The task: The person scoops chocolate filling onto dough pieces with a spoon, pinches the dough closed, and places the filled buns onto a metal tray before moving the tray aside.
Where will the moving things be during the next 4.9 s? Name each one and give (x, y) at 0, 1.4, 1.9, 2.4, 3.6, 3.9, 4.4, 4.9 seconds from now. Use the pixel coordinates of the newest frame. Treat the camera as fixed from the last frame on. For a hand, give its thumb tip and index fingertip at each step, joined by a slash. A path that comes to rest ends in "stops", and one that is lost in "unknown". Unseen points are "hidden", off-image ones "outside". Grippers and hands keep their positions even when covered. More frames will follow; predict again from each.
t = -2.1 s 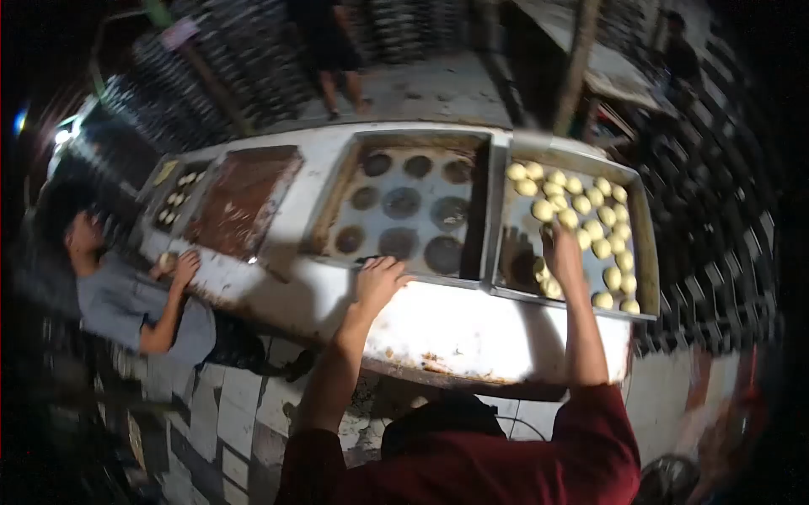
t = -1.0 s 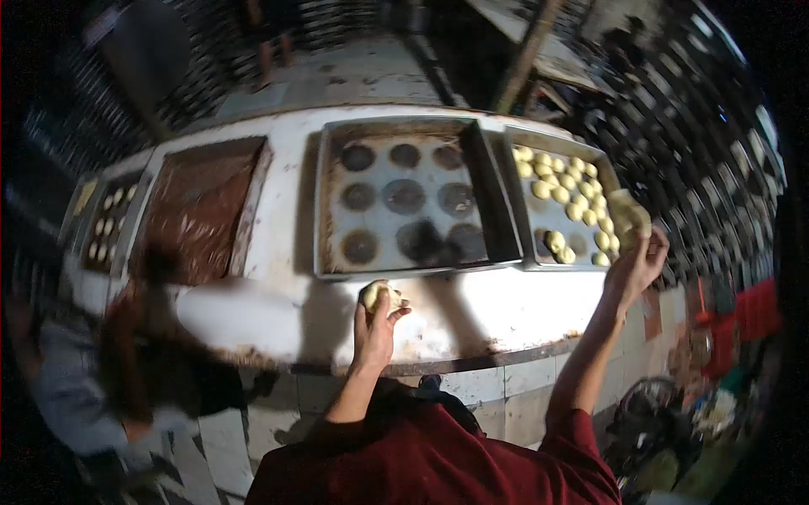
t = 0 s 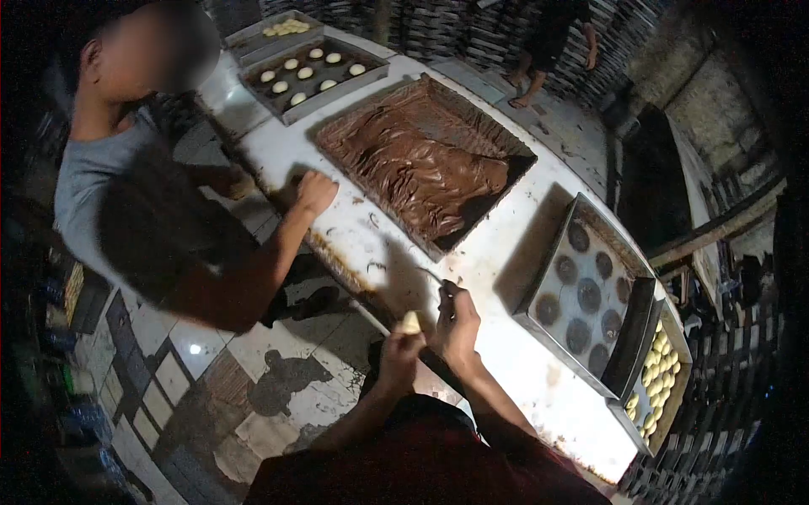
metal spoon: (432, 278) (464, 263) (473, 274) stops
pale yellow dough piece: (410, 324) (429, 335) (447, 413) (476, 472) (586, 420) (575, 378) (552, 309) (552, 309)
left hand: (424, 340)/(425, 328) (439, 360)/(455, 337) (448, 443)/(465, 433) outside/(505, 501) (602, 451)/(607, 423) (576, 428)/(578, 402) (579, 435)/(582, 426) (591, 465)/(597, 459)
right hand: (453, 287)/(451, 281) (479, 314)/(467, 312) (461, 458)/(472, 452) outside/(513, 503) (612, 443)/(633, 433) (597, 313)/(607, 303) (661, 381)/(662, 379) (638, 450)/(652, 447)

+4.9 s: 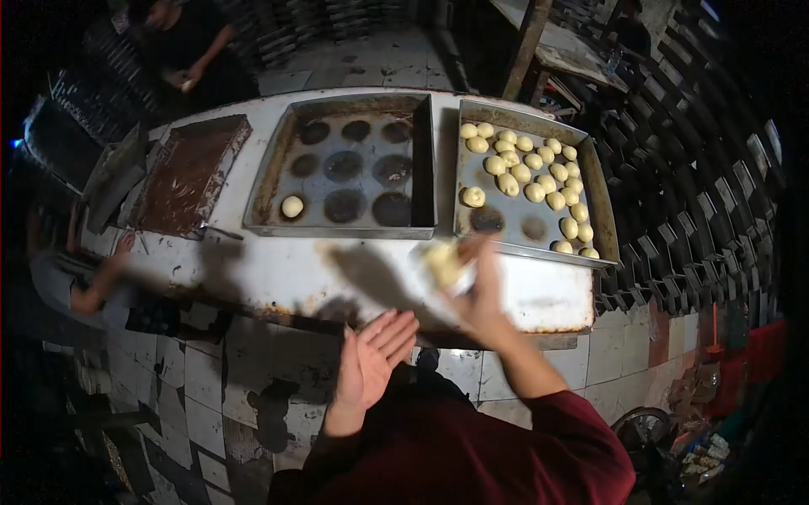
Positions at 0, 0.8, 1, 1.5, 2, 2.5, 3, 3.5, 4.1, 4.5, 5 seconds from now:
metal spoon: (221, 231) (221, 231) (213, 221) (182, 209) (174, 227) (208, 231) (220, 233) stops
pale yellow dough piece: (442, 264) (269, 393) (245, 351) (212, 278) (177, 241) (182, 282) (216, 344) (260, 400) (370, 384) (354, 352) (334, 248)
left hand: (347, 327)/(389, 317) (251, 401)/(251, 393) (215, 350)/(224, 348) (170, 280)/(177, 270) (131, 240)/(138, 232) (144, 280)/(145, 262) (178, 362)/(173, 338) (213, 423)/(212, 408) (359, 413)/(358, 398) (342, 371)/(339, 356) (280, 228)/(295, 222)
right hand: (442, 271)/(460, 252) (207, 281)/(208, 267) (202, 233)/(202, 220) (171, 220)/(171, 216) (158, 234)/(151, 226) (184, 249)/(184, 242) (168, 341)/(168, 335) (212, 428)/(216, 424) (380, 445)/(380, 437) (362, 401)/(365, 389) (286, 245)/(284, 238)

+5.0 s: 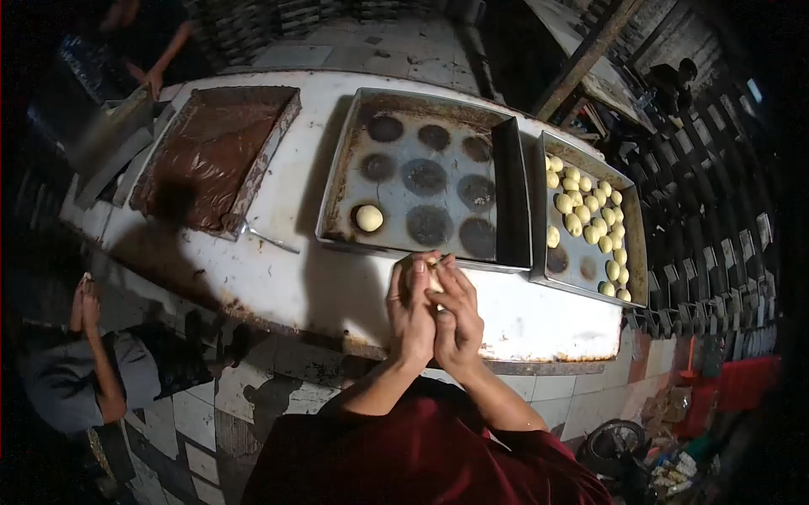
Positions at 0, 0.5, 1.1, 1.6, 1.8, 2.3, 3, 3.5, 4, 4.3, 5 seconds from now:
metal spoon: (265, 237) (265, 237) (265, 237) (265, 237) (265, 237) (242, 253) (205, 216) (243, 229) (263, 250) stops
pale yellow dough piece: (434, 280) (431, 250) (429, 219) stops
pale yellow dough piece: hidden hidden (562, 221) (334, 412) (329, 427) (265, 339) (213, 270) (181, 261) (258, 345) (278, 384) (473, 409)
left hand: (419, 273)/(431, 264) (452, 317)/(452, 266) (504, 350)/(508, 333) (345, 441)/(337, 426) (315, 467)/(312, 444) (252, 358)/(237, 345) (169, 272)/(183, 261) (139, 280)/(148, 259) (227, 369)/(223, 335) (253, 408)/(260, 399) (495, 460)/(497, 446)
right hand: (443, 302)/(436, 291) (425, 223)/(426, 201) (570, 233)/(576, 230) (373, 465)/(364, 463) (279, 415)/(274, 408) (246, 264)/(242, 256) (205, 216)/(208, 214) (255, 253)/(239, 230) (207, 337)/(213, 346) (271, 438)/(265, 424) (506, 455)/(514, 449)

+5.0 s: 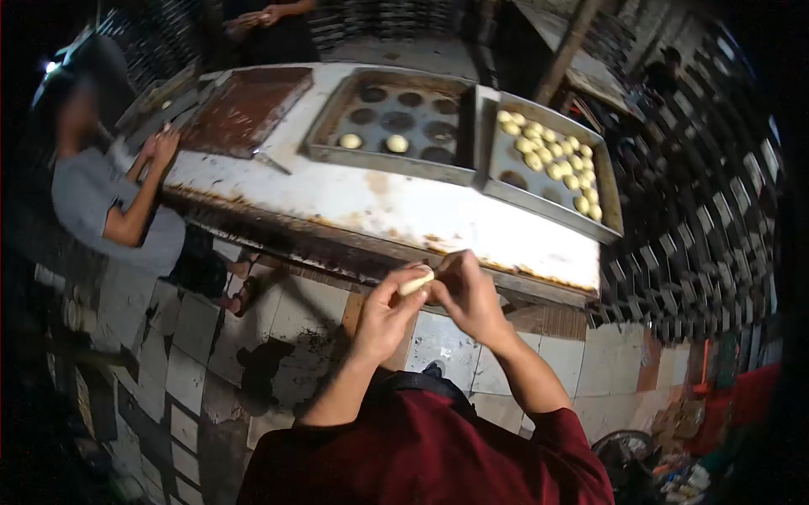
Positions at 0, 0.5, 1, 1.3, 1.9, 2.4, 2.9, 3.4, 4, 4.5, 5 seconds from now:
metal spoon: (271, 162) (271, 162) (271, 162) (271, 162) (271, 162) (271, 162) (271, 162) (271, 162) (271, 162) (259, 150) (258, 148)
pale yellow dough piece: (416, 282) (442, 262) (398, 205) (412, 190) (425, 169) (434, 155) stops
pale yellow dough piece: hidden hidden hidden hidden hidden hidden hidden (505, 147) (240, 271) (231, 231) (207, 179)
left hand: (414, 288)/(416, 270) (456, 255)/(458, 227) (381, 161)/(395, 156) (402, 150)/(406, 147) (410, 141)/(431, 152) (351, 134)/(380, 147) (369, 159)/(387, 167) (406, 192)/(429, 197) (231, 268)/(239, 254) (235, 233)/(237, 230) (198, 183)/(207, 177)
right hand: (427, 286)/(435, 276) (464, 252)/(469, 245) (394, 166)/(402, 162) (414, 166)/(418, 151) (431, 139)/(434, 123) (438, 131)/(443, 127) (492, 122)/(497, 124) (502, 155)/(513, 143) (235, 228)/(240, 238) (259, 155)/(260, 149) (231, 133)/(235, 133)

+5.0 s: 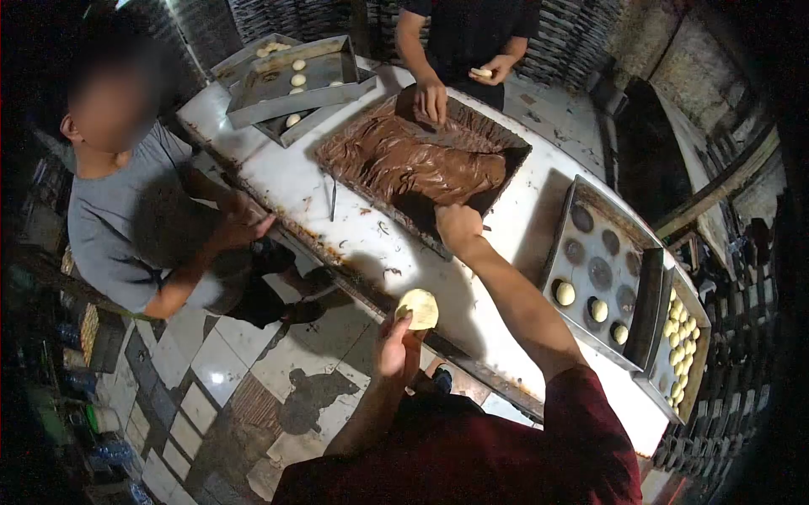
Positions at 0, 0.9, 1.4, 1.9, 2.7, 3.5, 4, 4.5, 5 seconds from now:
metal spoon: (471, 255) (468, 248) (485, 272) stops
pale yellow dough piece: (417, 309) (418, 335) (432, 430) (497, 484) (608, 451) (585, 397) (618, 386) (671, 314) (604, 271)
left hand: (403, 313)/(411, 298) (427, 356)/(417, 326) (427, 418)/(442, 401) (488, 481)/(507, 466) (605, 452)/(610, 437) (598, 391)/(600, 383) (621, 376)/(621, 372) (638, 383)/(635, 370) (602, 385)/(604, 366)
right hand: (445, 220)/(445, 218) (482, 279)/(479, 254) (442, 431)/(444, 425) (515, 492)/(520, 482) (608, 468)/(617, 462) (587, 419)/(594, 414) (624, 394)/(633, 387) (668, 311)/(668, 311) (676, 282)/(677, 282)

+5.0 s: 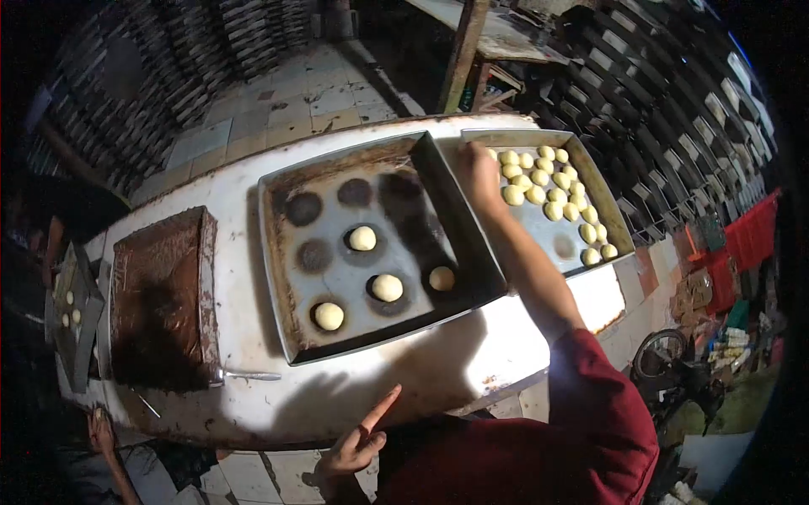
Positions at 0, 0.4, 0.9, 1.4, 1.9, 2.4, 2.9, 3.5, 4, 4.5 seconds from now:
metal spoon: (247, 375) (247, 375) (247, 375) (207, 381) (190, 379) (232, 371) (227, 361) (240, 364) stops
pale yellow dough piece: hidden (521, 211) (370, 427) (249, 422) (206, 427) (190, 411) (236, 434) (249, 437) (341, 455) (438, 441)
left hand: (391, 438)/(396, 395) (459, 423)/(458, 394) (388, 427)/(381, 408) (246, 438)/(242, 430) (188, 436)/(190, 423) (171, 446)/(160, 419) (232, 475)/(231, 465) (251, 436)/(247, 430) (339, 461)/(334, 436) (415, 433)/(424, 410)
right hand: (462, 160)/(464, 157) (535, 227)/(539, 214) (389, 425)/(383, 422) (207, 391)/(203, 389) (185, 385)/(178, 377) (243, 395)/(218, 383) (236, 369)/(222, 360) (248, 431)/(246, 427) (397, 457)/(399, 436) (472, 449)/(477, 445)

